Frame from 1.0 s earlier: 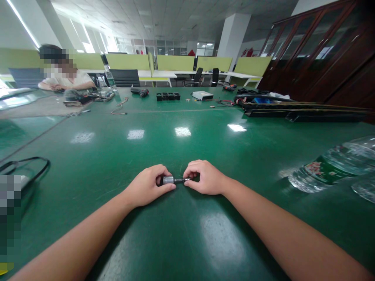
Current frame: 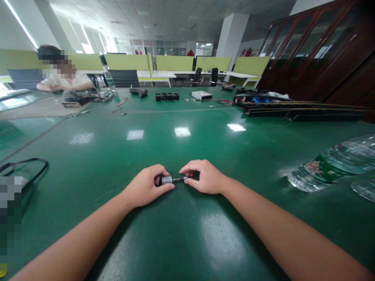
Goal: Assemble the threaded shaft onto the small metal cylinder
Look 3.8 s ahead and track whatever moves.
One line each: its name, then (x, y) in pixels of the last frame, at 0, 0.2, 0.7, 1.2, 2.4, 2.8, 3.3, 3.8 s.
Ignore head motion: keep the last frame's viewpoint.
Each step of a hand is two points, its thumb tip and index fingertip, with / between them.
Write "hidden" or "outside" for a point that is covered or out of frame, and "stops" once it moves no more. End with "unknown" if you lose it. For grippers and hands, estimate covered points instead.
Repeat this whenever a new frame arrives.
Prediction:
black shaft sleeve with white markings: (190, 175) (188, 178) (186, 180) (184, 182) (184, 181) (185, 182) (185, 182) (190, 180)
right hand: (187, 182)/(181, 177) (185, 184)/(175, 175) (183, 184)/(176, 177) (181, 189)/(176, 183) (182, 186)/(177, 184) (183, 186)/(178, 184) (182, 187)/(181, 184) (187, 185)/(185, 183)

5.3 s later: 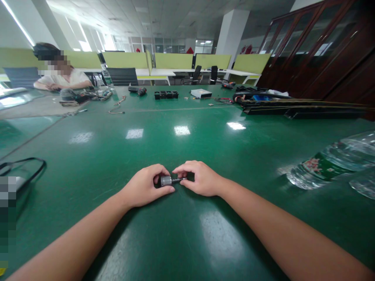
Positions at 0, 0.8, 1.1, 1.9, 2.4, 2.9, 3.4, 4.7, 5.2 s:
right hand: (183, 182)/(173, 176) (179, 184)/(173, 180) (179, 185)/(171, 180) (180, 184)/(176, 182) (181, 184)/(178, 182) (183, 183)/(182, 181) (185, 181)/(184, 180) (182, 182)/(173, 175) (181, 184)/(176, 181)

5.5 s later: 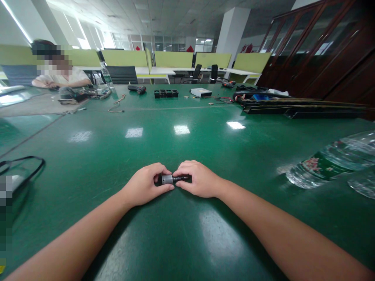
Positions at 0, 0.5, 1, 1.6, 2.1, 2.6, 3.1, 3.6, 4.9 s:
black shaft sleeve with white markings: (182, 178) (183, 177) (183, 178) (184, 178) (184, 177) (184, 178) (187, 177) (194, 173) (186, 178)
right hand: (178, 184)/(173, 180) (179, 182)/(174, 180) (180, 183)/(176, 181) (180, 183)/(177, 181) (181, 183)/(178, 181) (181, 182)/(179, 181) (184, 182)/(181, 181) (191, 177)/(189, 176) (181, 183)/(176, 181)

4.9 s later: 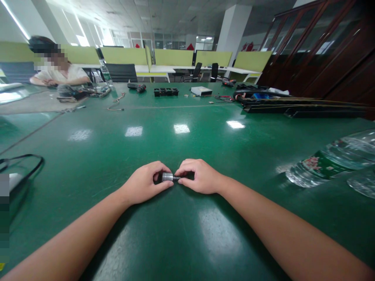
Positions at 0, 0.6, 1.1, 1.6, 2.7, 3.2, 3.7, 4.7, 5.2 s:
black shaft sleeve with white markings: (185, 176) (183, 176) (183, 176) (184, 177) (184, 176) (184, 176) (184, 176) (192, 171) (185, 176)
right hand: (180, 181)/(175, 179) (178, 182)/(172, 177) (178, 182)/(175, 179) (181, 182)/(177, 180) (180, 182)/(178, 179) (181, 182)/(178, 179) (182, 181)/(178, 179) (187, 176)/(185, 175) (183, 180)/(174, 175)

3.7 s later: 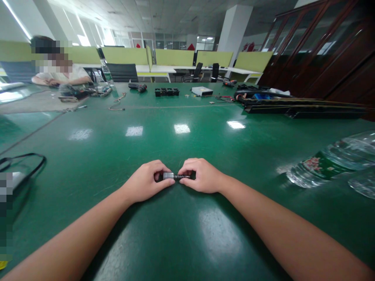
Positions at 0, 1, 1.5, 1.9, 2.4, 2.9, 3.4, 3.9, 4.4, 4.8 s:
black shaft sleeve with white markings: (186, 176) (193, 171) (187, 175) stops
right hand: (183, 181)/(180, 179) (189, 176)/(187, 175) (185, 180)/(176, 174) (184, 180)/(178, 178) (182, 181)/(177, 178) (181, 182)/(176, 178) (179, 181)/(176, 179) (180, 182)/(177, 179) (182, 183)/(180, 180) (181, 182)/(182, 179)

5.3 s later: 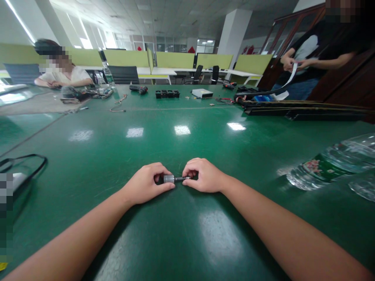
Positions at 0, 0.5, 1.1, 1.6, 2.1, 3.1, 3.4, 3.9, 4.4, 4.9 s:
black shaft sleeve with white markings: (190, 177) (198, 170) (189, 175) (187, 176) (185, 177) (185, 178) (185, 179) (185, 178) (185, 179) (188, 179)
right hand: (184, 183)/(185, 181) (192, 175)/(194, 174) (185, 181)/(175, 174) (184, 181)/(176, 177) (183, 182)/(177, 179) (181, 184)/(177, 180) (181, 184)/(178, 181) (180, 183)/(176, 180) (184, 183)/(178, 181) (184, 183)/(182, 181)

